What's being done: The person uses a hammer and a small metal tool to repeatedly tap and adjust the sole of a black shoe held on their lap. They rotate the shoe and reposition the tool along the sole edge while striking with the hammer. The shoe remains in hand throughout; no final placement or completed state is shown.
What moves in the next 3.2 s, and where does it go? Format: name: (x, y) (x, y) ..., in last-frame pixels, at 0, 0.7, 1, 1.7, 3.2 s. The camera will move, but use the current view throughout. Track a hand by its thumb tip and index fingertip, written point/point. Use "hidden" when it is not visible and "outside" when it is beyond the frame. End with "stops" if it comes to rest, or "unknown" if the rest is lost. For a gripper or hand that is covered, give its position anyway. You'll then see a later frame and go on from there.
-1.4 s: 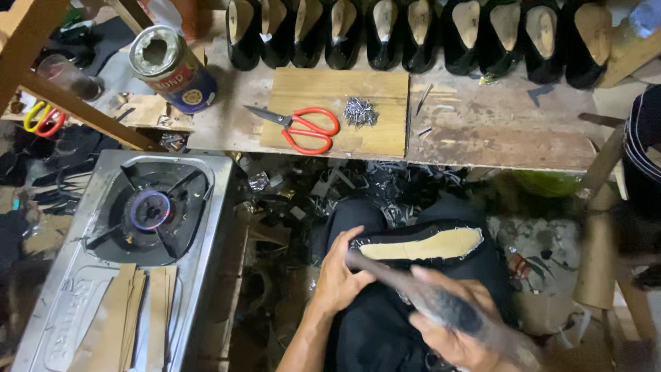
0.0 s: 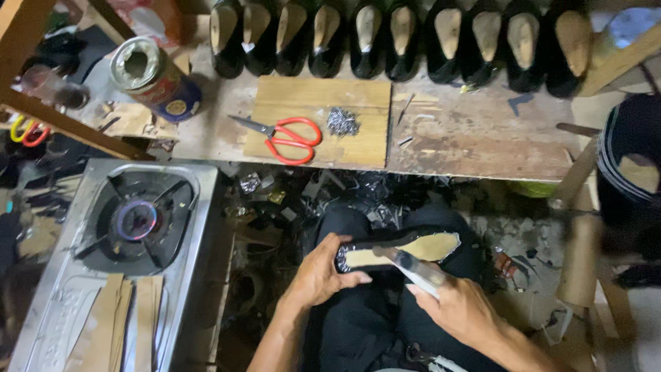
black shoe with tan sole: (399, 252) (410, 259) (410, 258) (418, 270) (407, 257)
hammer with white handle: (421, 273) (532, 305) (514, 274) (509, 282) (482, 259)
left hand: (366, 280)/(348, 239) (382, 262)/(390, 232) (382, 262)/(391, 231) (399, 291)/(391, 253) (387, 279)/(391, 241)
right hand: (417, 289)/(419, 262) (490, 311)/(489, 305) (496, 295)/(502, 282) (496, 307)/(499, 306) (475, 276)/(488, 263)

